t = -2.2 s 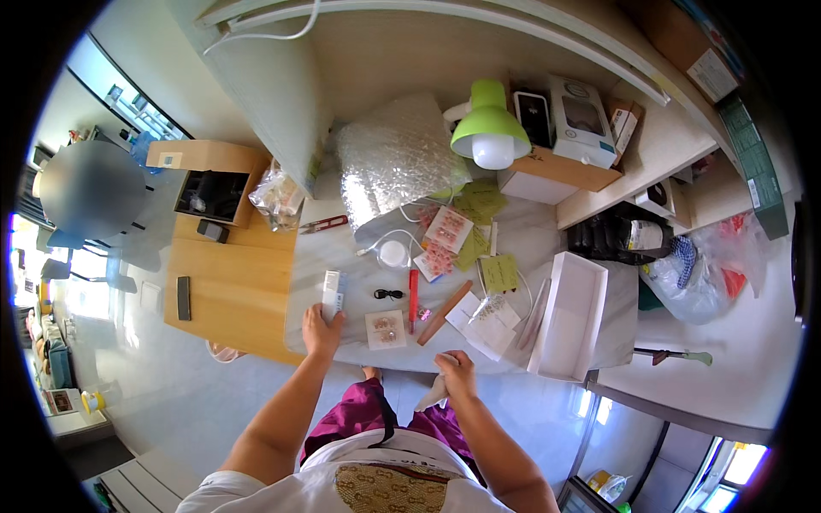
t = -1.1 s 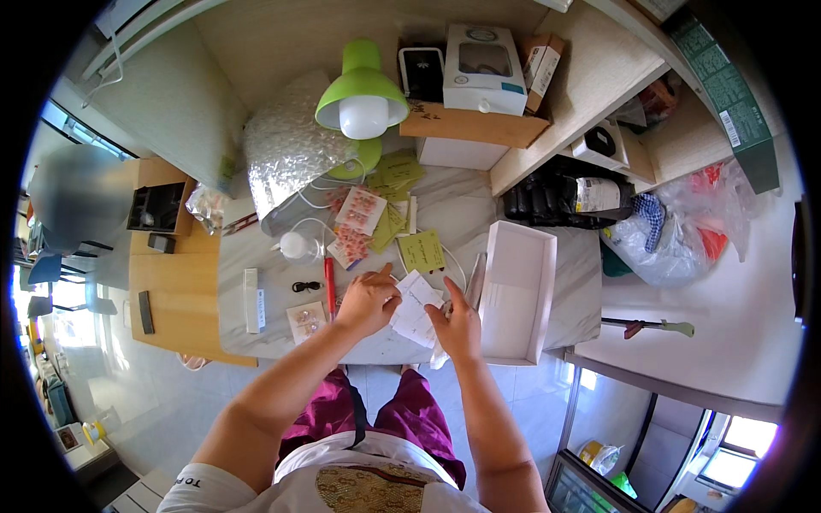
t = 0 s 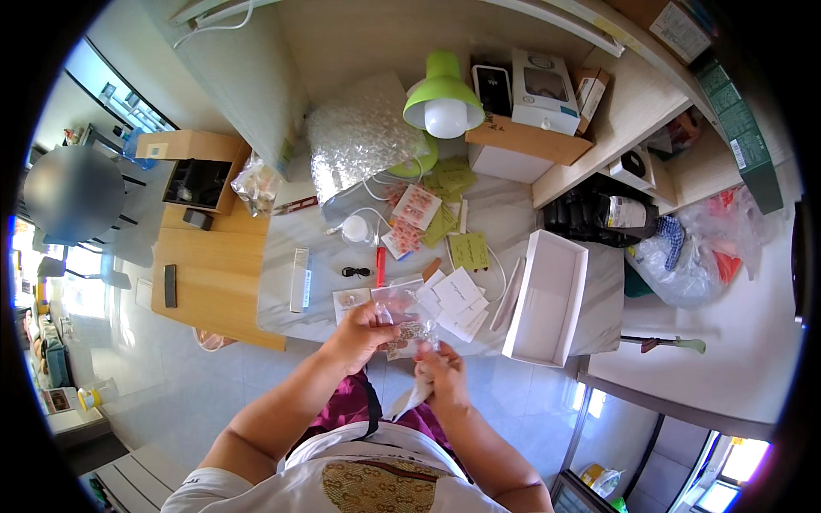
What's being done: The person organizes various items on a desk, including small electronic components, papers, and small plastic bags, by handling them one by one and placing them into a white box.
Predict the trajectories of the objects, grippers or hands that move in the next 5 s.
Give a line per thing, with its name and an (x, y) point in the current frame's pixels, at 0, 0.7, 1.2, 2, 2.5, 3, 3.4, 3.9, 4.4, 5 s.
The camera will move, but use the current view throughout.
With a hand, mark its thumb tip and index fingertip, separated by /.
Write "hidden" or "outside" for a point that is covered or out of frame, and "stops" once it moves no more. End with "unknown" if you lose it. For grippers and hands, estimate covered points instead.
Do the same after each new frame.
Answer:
clear zip bag of small metal parts: (405, 323) (401, 329) (401, 328) (402, 328) (403, 331) (411, 289) (403, 297) (418, 303) (425, 300) (419, 319)
crumpled white tissue: (414, 395) (409, 411) (418, 400) (414, 385) (431, 379) (450, 379) (453, 400) (461, 390) (459, 386) (450, 376)
left hand: (401, 333)/(408, 305) (383, 355)/(399, 310) (385, 349)/(397, 308) (382, 331)/(397, 317) (386, 348)/(398, 332) (378, 326)/(386, 293) (365, 333)/(376, 304) (372, 321)/(390, 307) (377, 313)/(390, 313) (393, 325)/(403, 322)
right hand: (422, 345)/(419, 346) (406, 361)/(413, 367) (411, 353)/(412, 354) (420, 337)/(418, 336) (427, 335)/(429, 320) (439, 317)/(441, 302) (441, 336)/(447, 321) (447, 322)/(461, 312) (438, 313)/(440, 311) (436, 306)/(437, 304)

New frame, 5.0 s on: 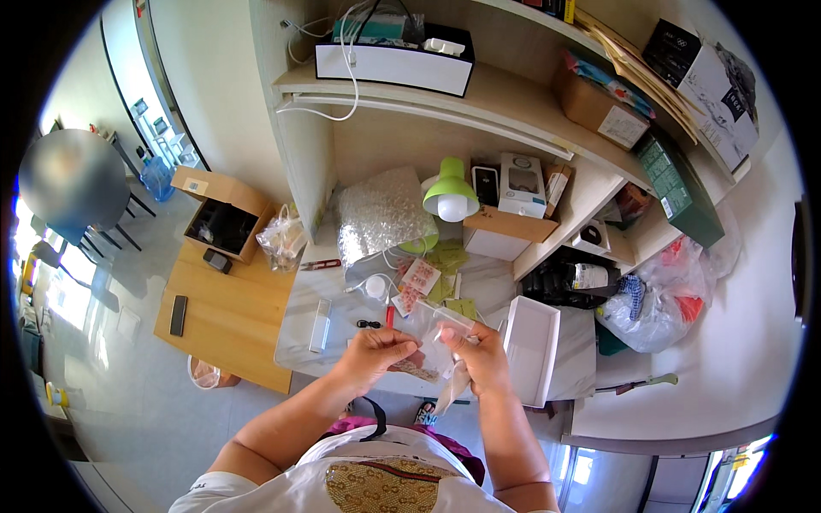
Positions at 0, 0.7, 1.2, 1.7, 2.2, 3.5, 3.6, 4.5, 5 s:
clear zip bag of small metal parts: (430, 344) (414, 369) (444, 387) (384, 364) stops
crumpled white tissue: (453, 385) (434, 408) (475, 415) (460, 400) (472, 386) (458, 391) (455, 390) (450, 393) (465, 375)
stack of white and green cards: (450, 347) (450, 347) (450, 347) (450, 347) (450, 347) (445, 356) (445, 356) (423, 363) (407, 351)
left hand: (413, 345)/(418, 346) (402, 370)/(399, 368) (434, 370)/(436, 372) (370, 355)/(369, 354) (433, 381)/(427, 372) (428, 366)/(435, 348) (428, 365)/(436, 347) (421, 365)/(424, 360) (405, 354)/(408, 349)
right hand: (444, 331)/(443, 333) (427, 367)/(428, 368) (482, 379)/(481, 381) (456, 362)/(460, 361) (483, 352)/(480, 355) (455, 367)/(458, 351) (454, 367)/(456, 352) (439, 362)/(443, 358) (465, 318)/(478, 313)

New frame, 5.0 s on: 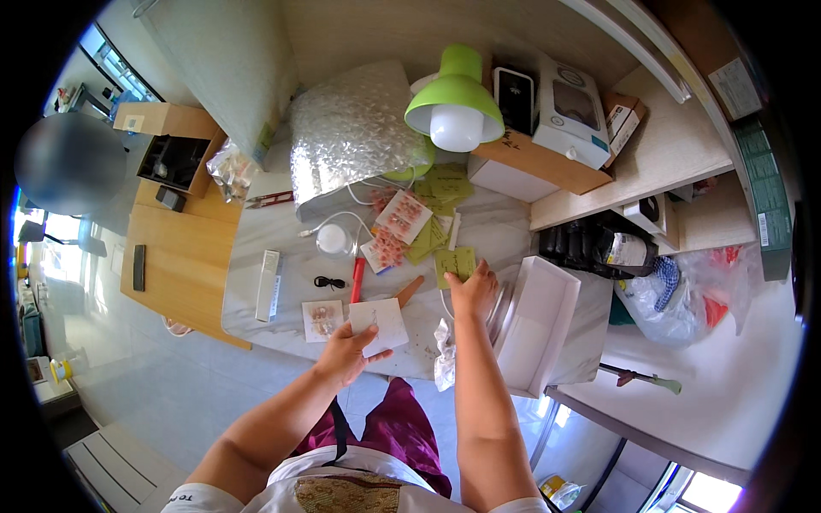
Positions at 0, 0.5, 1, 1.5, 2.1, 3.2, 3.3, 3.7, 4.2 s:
stack of white and green cards: (378, 324) (398, 326) (398, 357) (308, 350) (284, 356) (353, 367) (359, 367) (374, 344) (354, 325)
green card with writing: (454, 265) (401, 326) hidden hidden hidden hidden hidden hidden hidden
white card of decorated press-on nails: (323, 319) (323, 319) (323, 319) (323, 319) (319, 320) (357, 369) (365, 370) (376, 342) (349, 316)
left hand: (375, 327)/(380, 316) (384, 308)/(406, 307) (391, 360)/(401, 349) (316, 362)/(314, 352) (285, 363)/(283, 352) (346, 350)/(370, 348) (362, 371)/(380, 356) (395, 363)/(401, 345) (352, 323)/(358, 311)
right hand: (460, 272)/(478, 267) (427, 348)/(410, 329) (409, 361)/(409, 346) (381, 333)/(395, 312) (326, 337)/(320, 299) (364, 353)/(371, 340) (369, 354)/(376, 342) (392, 312)/(400, 302) (388, 228)/(419, 220)

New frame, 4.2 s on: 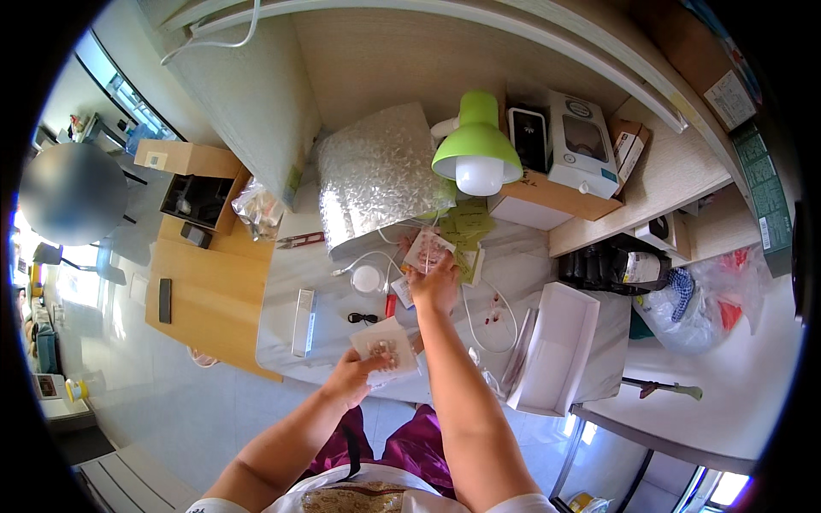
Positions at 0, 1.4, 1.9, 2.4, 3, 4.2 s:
stack of white and green cards: (387, 358) (409, 352) (408, 360) (414, 364) (421, 373) (409, 365)
white card of decorated press-on nails: (384, 350) (406, 354) (410, 361) (415, 365) (423, 376) (414, 368)
white card of pink press-on nails: (428, 251) (419, 344) hidden hidden hidden hidden
white card of red-pink press-on nails: (405, 289) (420, 347) hidden hidden hidden hidden
left hand: (387, 356)/(391, 345) (422, 368)/(422, 340) (411, 361)/(411, 347) (415, 364)/(419, 352) (428, 375)/(430, 361) (413, 369)/(416, 353)
right hand: (415, 265)/(444, 255) (423, 340)/(434, 341) (474, 330)/(480, 323) (493, 315)/(498, 309) (437, 384)/(439, 375) (461, 344)/(465, 338)

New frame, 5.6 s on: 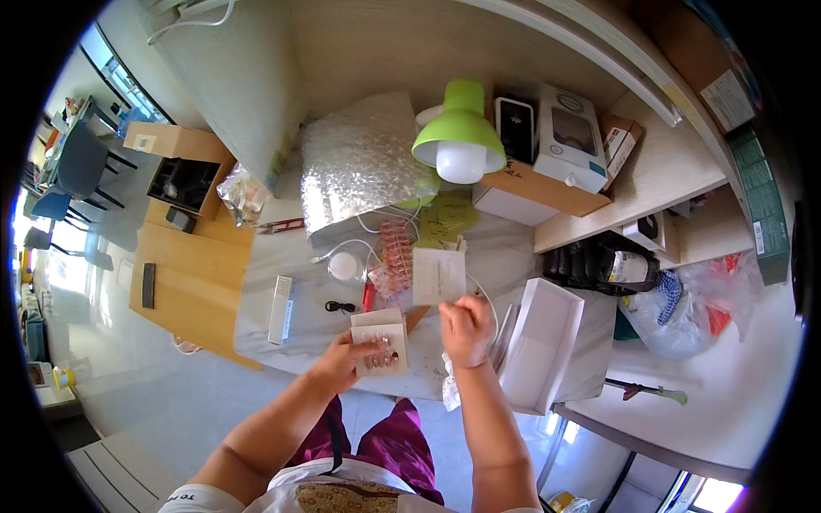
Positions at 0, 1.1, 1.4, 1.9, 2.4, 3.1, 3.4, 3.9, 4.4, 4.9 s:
stack of white and green cards: (380, 342) (444, 315) stops
white card of decorated press-on nails: (380, 348) (441, 330) stops
white card with printed script: (439, 276) (426, 363) (425, 341) (423, 345) (395, 326) (422, 332) (395, 322) (413, 331) (421, 334) (422, 335)
dark red press-on nail: (468, 314) (468, 314) (468, 314) (468, 314) (468, 314) (468, 314) (468, 314) (468, 313) (446, 320) (421, 327)
left hand: (383, 347)/(387, 327) (414, 330)/(429, 339) (400, 337)/(413, 335) (408, 355)/(419, 346) (378, 329)/(388, 324) (402, 342)/(414, 334) (375, 324)/(384, 320) (391, 328)/(403, 326) (402, 330)/(413, 328) (399, 334)/(410, 333)
right hand: (444, 304)/(447, 305) (445, 384)/(443, 378) (425, 371)/(427, 363) (411, 371)/(416, 369) (464, 355)/(464, 353) (418, 355)/(424, 351) (470, 351)/(472, 351) (465, 316)/(469, 312) (433, 354)/(435, 349) (426, 351)/(431, 347)

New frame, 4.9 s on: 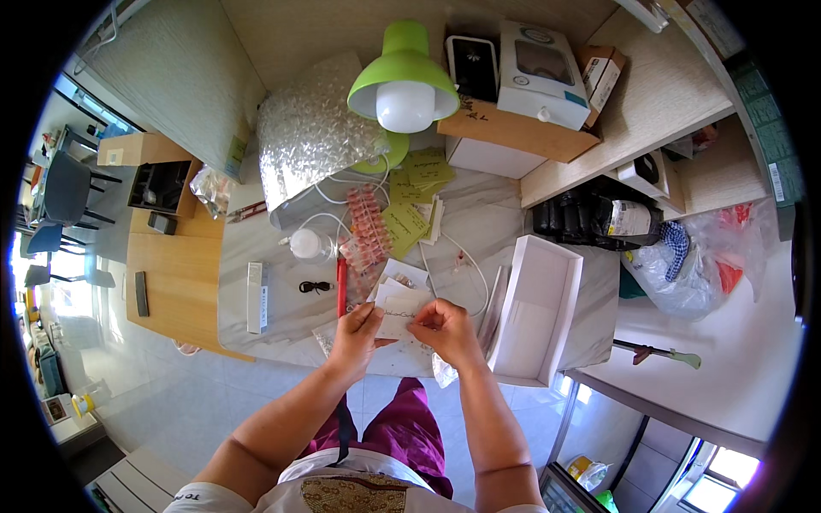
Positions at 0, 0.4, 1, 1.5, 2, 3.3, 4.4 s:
white card with printed script: (403, 309) (364, 299) (371, 295) (375, 280) (371, 278) (398, 291) (400, 282)
dark red press-on nail: (400, 300) (376, 308) (383, 303) (388, 289) (383, 288) hidden hidden
left hand: (377, 310)/(389, 307) (344, 299)/(355, 296) (352, 296)/(363, 289) (357, 286)/(371, 283) (350, 281)/(363, 272) (388, 304)/(390, 298) (396, 305)/(370, 286)
right hand: (409, 326)/(414, 321) (407, 322)/(414, 314) (406, 321)/(414, 318) (403, 311)/(402, 308) (418, 305)/(412, 304) (414, 302)/(413, 304) (405, 303)/(405, 297)

